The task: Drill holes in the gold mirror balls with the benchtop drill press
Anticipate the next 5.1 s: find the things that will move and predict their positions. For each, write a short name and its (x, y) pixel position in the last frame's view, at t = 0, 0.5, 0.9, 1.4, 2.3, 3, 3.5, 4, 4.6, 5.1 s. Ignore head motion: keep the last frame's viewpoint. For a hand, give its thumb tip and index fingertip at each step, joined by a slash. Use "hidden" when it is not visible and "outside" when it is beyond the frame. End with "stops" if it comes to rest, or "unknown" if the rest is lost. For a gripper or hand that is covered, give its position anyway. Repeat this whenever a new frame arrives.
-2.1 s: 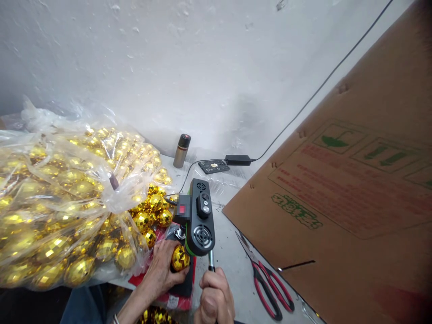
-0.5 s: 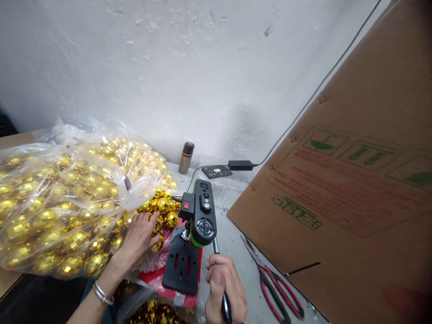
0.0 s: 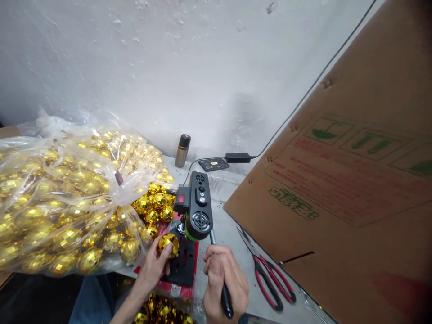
drill press feed lever: (220, 272) (219, 272) (216, 270) (211, 265) (210, 265) (217, 274) (215, 270) (214, 267) (215, 272) (220, 270)
gold mirror ball: (169, 246) (180, 247) (182, 252) (182, 252) (181, 253) (184, 250) hidden hidden hidden hidden
gold mirror ball: hidden hidden hidden hidden hidden hidden hidden hidden (166, 221) (170, 245)
left hand: (173, 241)/(170, 237) (181, 254)/(179, 235) (182, 262)/(183, 244) (183, 262)/(184, 241) (183, 263)/(182, 244) (184, 264)/(184, 240) (164, 267)/(164, 246) (167, 218)/(175, 211) (171, 228)/(171, 216) (173, 248)/(168, 233)
right hand: (216, 257)/(204, 277) (214, 260)/(203, 278) (212, 263)/(200, 281) (208, 270)/(195, 282) (207, 271)/(193, 283) (209, 262)/(198, 275) (209, 260)/(198, 280) (210, 260)/(197, 279) (209, 264)/(199, 278) (212, 257)/(202, 272)

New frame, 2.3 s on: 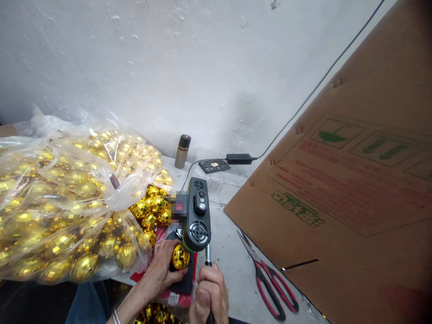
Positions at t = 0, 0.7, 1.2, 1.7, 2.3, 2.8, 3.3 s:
drill press feed lever: (209, 276) (216, 287) (213, 283) (213, 280) (213, 286) (219, 285) (219, 288)
gold mirror ball: hidden hidden hidden hidden (164, 225) (168, 250) (177, 256)
left hand: (181, 268)/(181, 249) (182, 269)/(182, 244) (161, 274)/(161, 252) (165, 221)/(173, 214) (169, 232)/(169, 219) (171, 254)/(166, 237) (179, 264)/(179, 242)
right hand: (206, 283)/(190, 296) (207, 274)/(196, 288) (207, 273)/(195, 294) (208, 271)/(194, 293) (208, 276)/(197, 292) (211, 269)/(199, 287) (213, 273)/(201, 291)

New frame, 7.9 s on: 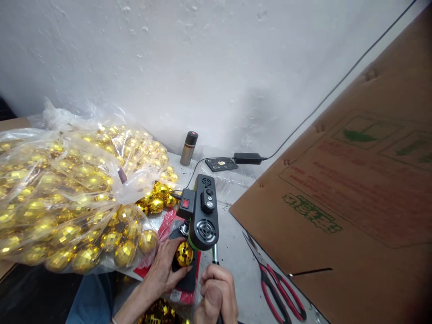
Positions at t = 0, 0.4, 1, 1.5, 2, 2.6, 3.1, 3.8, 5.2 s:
drill press feed lever: hidden hidden hidden (213, 280) (228, 283) (218, 287) (221, 290) (223, 289) (217, 285)
gold mirror ball: (148, 240) (148, 240) (148, 240) (148, 240) (148, 240) (148, 241) (161, 234) (179, 254) (183, 252)
left hand: (186, 265)/(185, 242) (186, 266)/(185, 242) (187, 265)/(186, 241) (186, 263)/(186, 240) (184, 273)/(185, 247) (143, 234)/(153, 226) (165, 239)/(166, 220) (181, 266)/(184, 241) (188, 262)/(185, 244)

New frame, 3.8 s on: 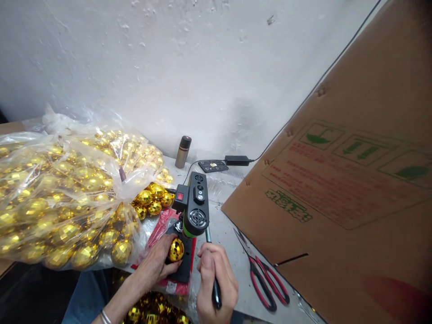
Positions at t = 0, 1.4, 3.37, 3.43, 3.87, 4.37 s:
gold mirror ball: (175, 249) (179, 248) (180, 259) (180, 262) hidden hidden
gold mirror ball: (155, 209) (155, 209) (155, 209) (155, 209) (161, 214) (171, 242)
left hand: (178, 261)/(180, 238) (184, 258)/(181, 242) (179, 281)/(179, 243) (175, 260)/(174, 233) (167, 215)/(162, 206) (176, 243)/(170, 232)
right hand: (206, 255)/(195, 267) (207, 264)/(191, 276) unknown

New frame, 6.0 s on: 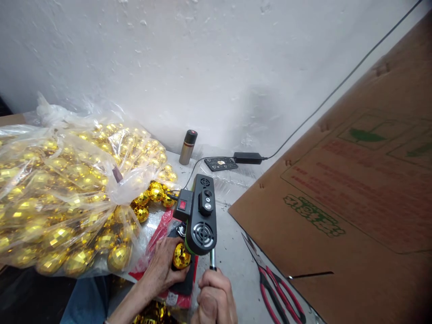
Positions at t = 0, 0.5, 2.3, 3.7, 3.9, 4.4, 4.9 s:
drill press feed lever: hidden (212, 278) (217, 292) (225, 298) (223, 297) (222, 293) (213, 284)
gold mirror ball: (141, 213) (141, 213) (141, 209) (179, 250) (180, 251) (181, 254) (181, 255)
left hand: (181, 264)/(183, 247) (181, 264)/(181, 249) (142, 215)/(149, 207) (181, 260)/(179, 235) (182, 263)/(180, 237) (181, 266)/(183, 243) (183, 268)/(183, 248)

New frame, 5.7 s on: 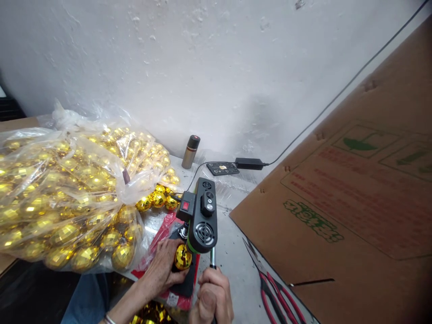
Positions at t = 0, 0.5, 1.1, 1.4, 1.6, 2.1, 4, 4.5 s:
drill press feed lever: (213, 277) (211, 278) (228, 286) (222, 283) (221, 285) (218, 288) (214, 279) hidden
gold mirror ball: (182, 257) (183, 256) (183, 257) (175, 283) hidden hidden hidden hidden
left hand: (182, 269)/(182, 253) (183, 268)/(184, 250) (181, 270)/(185, 246) (173, 282)/(174, 245) (167, 215)/(173, 205) (178, 211)/(177, 201) (183, 268)/(183, 251) (183, 269)/(182, 253)
right hand: (209, 286)/(192, 296) (207, 289)/(191, 298) (217, 270)/(207, 289) (218, 270)/(204, 292) unknown

